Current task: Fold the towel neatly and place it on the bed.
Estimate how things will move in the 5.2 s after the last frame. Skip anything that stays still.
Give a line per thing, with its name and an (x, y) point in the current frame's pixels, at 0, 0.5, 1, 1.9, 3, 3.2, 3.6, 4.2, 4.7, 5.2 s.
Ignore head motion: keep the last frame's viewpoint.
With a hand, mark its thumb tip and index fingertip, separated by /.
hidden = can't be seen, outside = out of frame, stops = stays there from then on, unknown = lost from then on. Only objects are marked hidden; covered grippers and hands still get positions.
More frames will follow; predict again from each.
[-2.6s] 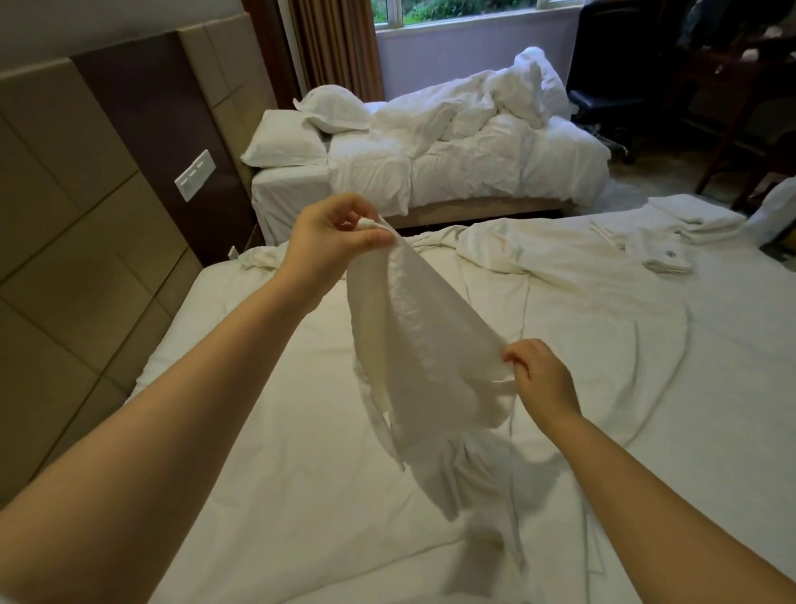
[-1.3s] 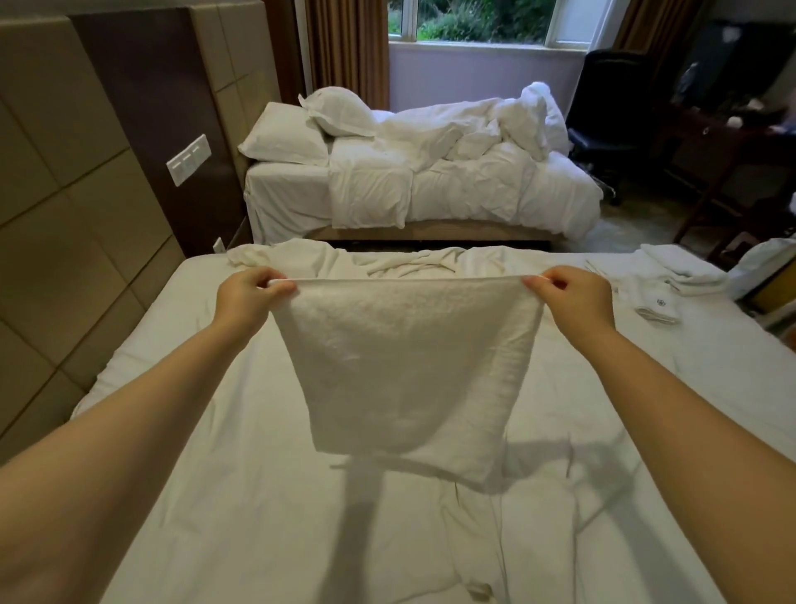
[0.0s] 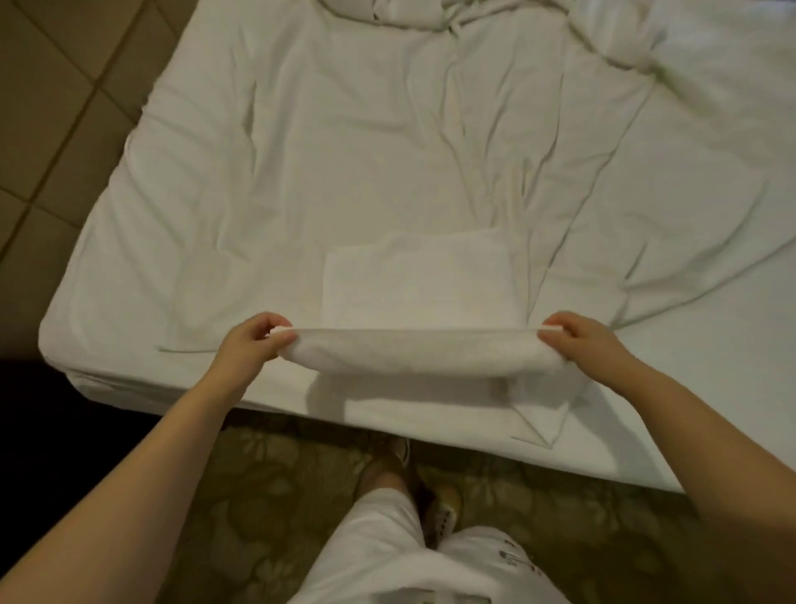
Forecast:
plain white towel: (420, 318) (418, 289) (420, 288) (416, 287) (413, 286) (415, 289) (416, 291) (380, 269) (362, 284) (391, 242)
left hand: (292, 332)/(294, 335) (334, 252)/(335, 249) (351, 307)/(325, 293) (323, 312)/(325, 305) (318, 308)/(321, 312) (332, 326)/(339, 331) (326, 330)/(328, 328) (350, 321)/(337, 288) (337, 282)/(346, 295) (373, 227)/(372, 226)
right hand: (538, 331)/(538, 335) (497, 234)/(499, 238) (491, 285)/(510, 285) (501, 297)/(512, 303) (504, 300)/(516, 303) (503, 299)/(521, 299) (497, 300)/(515, 295) (342, 284)/(338, 257) (312, 336)/(312, 319) (419, 237)/(421, 250)

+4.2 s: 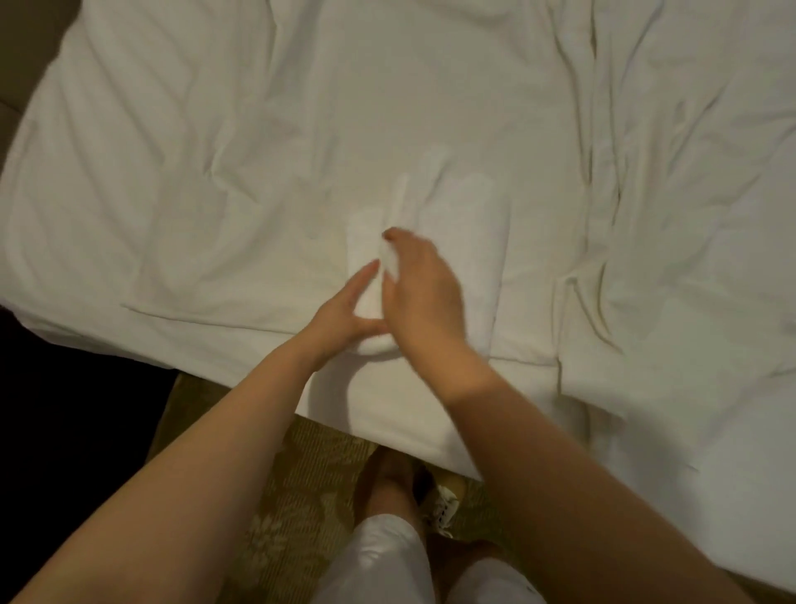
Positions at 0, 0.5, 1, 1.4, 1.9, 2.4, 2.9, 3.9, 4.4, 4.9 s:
plain white towel: (448, 249) (417, 268) (497, 225) outside hidden hidden outside outside outside outside
left hand: (391, 314)/(377, 262) (383, 258)/(390, 277) (486, 202)/(468, 192) outside unknown
right hand: (393, 268)/(391, 224) (339, 336)/(340, 309) (554, 227)/(525, 237) outside unknown

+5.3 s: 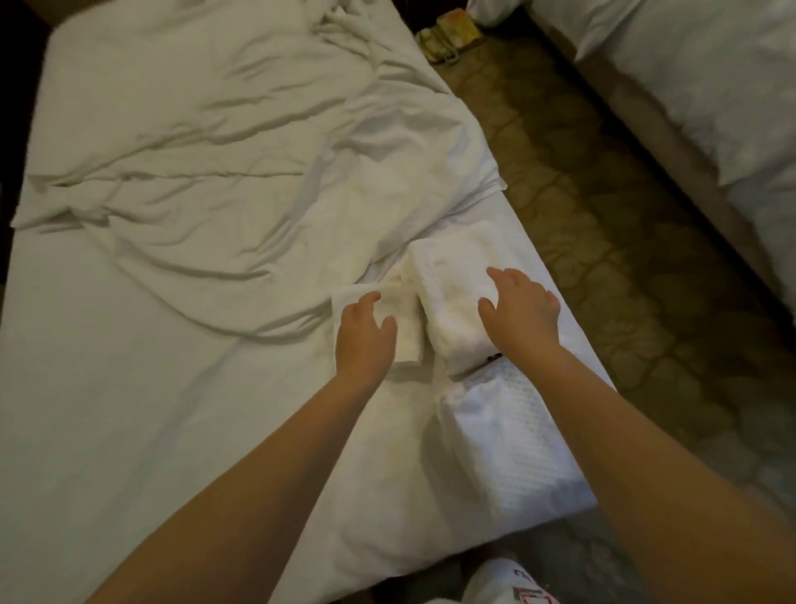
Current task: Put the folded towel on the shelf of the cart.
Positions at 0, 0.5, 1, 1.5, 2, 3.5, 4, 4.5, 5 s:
left hand: (389, 313)/(376, 291) (443, 554)/(457, 507) outside unknown
right hand: (484, 293)/(490, 263) outside outside unknown

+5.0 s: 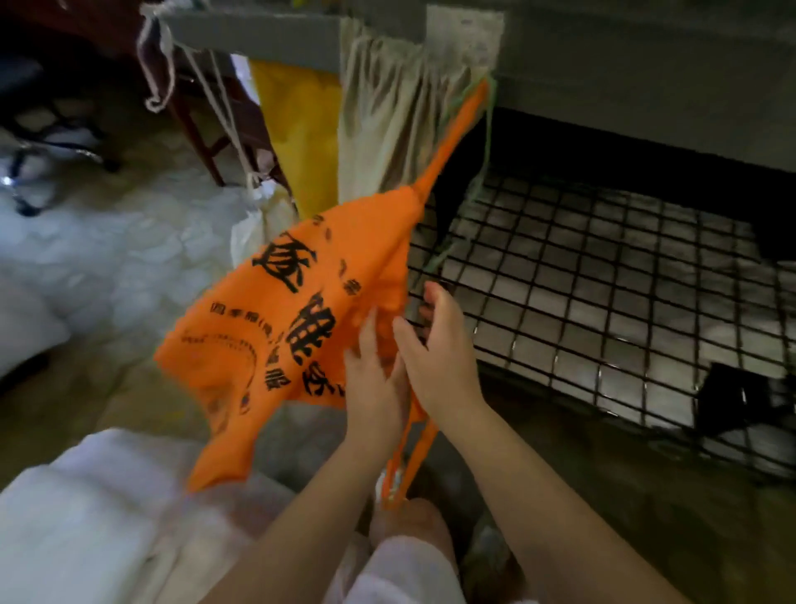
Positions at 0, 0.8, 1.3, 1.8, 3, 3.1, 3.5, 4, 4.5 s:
textured white towel: (81, 523) (81, 523) (81, 523) (51, 572) (516, 264) (503, 268) (472, 269) (438, 267) (438, 267)
left hand: (405, 340)/(370, 304) (254, 248)/(263, 245) outside outside (467, 260)/(460, 217) (456, 262)/(439, 230) (410, 267)/(394, 247) outside/(3, 434) outside
right hand: (395, 313)/(422, 276) (294, 226)/(301, 215) outside (91, 558)/(128, 494) (571, 273)/(583, 257) (555, 273)/(578, 260) (514, 272)/(553, 245) (90, 380)/(78, 360) outside

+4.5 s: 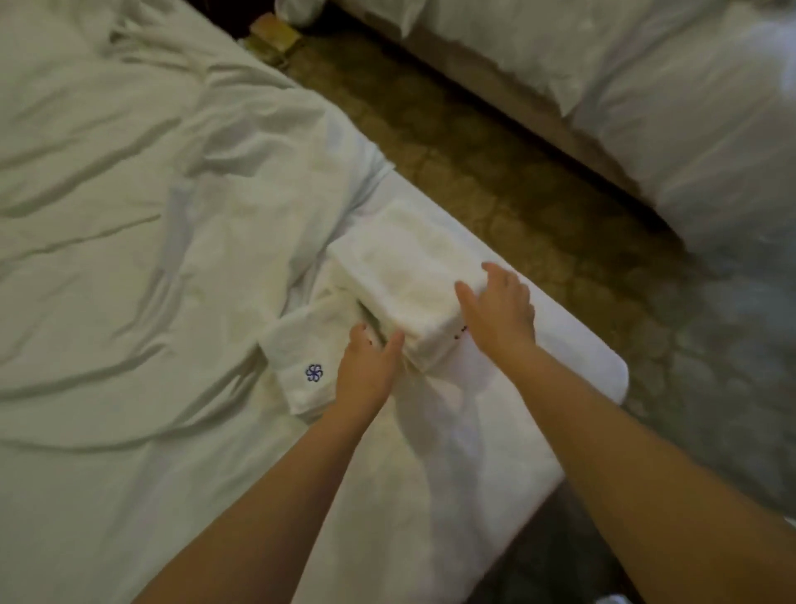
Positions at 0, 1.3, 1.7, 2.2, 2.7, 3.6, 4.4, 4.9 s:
plain white towel: (404, 271) outside hidden hidden hidden hidden hidden hidden
small towel with blue flower: (311, 352) (311, 352) (311, 352) (311, 352) (311, 352) (311, 352) outside hidden

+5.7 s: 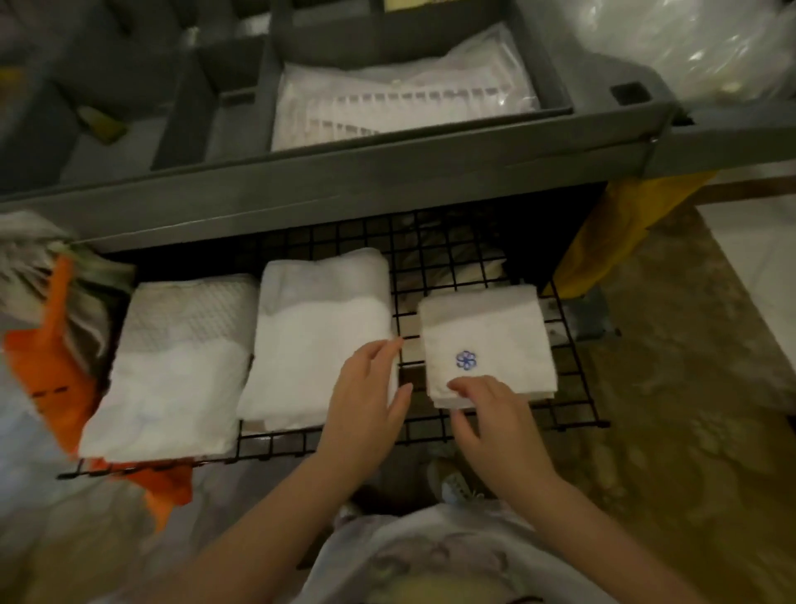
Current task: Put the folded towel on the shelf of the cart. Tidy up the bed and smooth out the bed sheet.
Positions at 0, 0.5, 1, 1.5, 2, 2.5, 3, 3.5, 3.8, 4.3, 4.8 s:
black wire shelf: (410, 349) (410, 349) (394, 338) (377, 302) (342, 239) (326, 229) (333, 247) (355, 249) (355, 249) hidden hidden
left hand: (409, 377)/(397, 336) (243, 477)/(258, 467) (289, 479)/(250, 442) (300, 425)/(249, 399) (305, 313)/(260, 276) (297, 309)/(263, 275) (304, 296)/(256, 266) (290, 301)/(286, 267) (405, 251)/(417, 237) outside outside
right hand: (449, 401)/(444, 375) (318, 469)/(317, 478) (337, 472)/(374, 437) (346, 436)/(368, 392) (341, 312)/(364, 265) (340, 298)/(361, 260) (330, 284)/(358, 247) (390, 248)/(389, 229) (531, 250)/(521, 232) outside outside

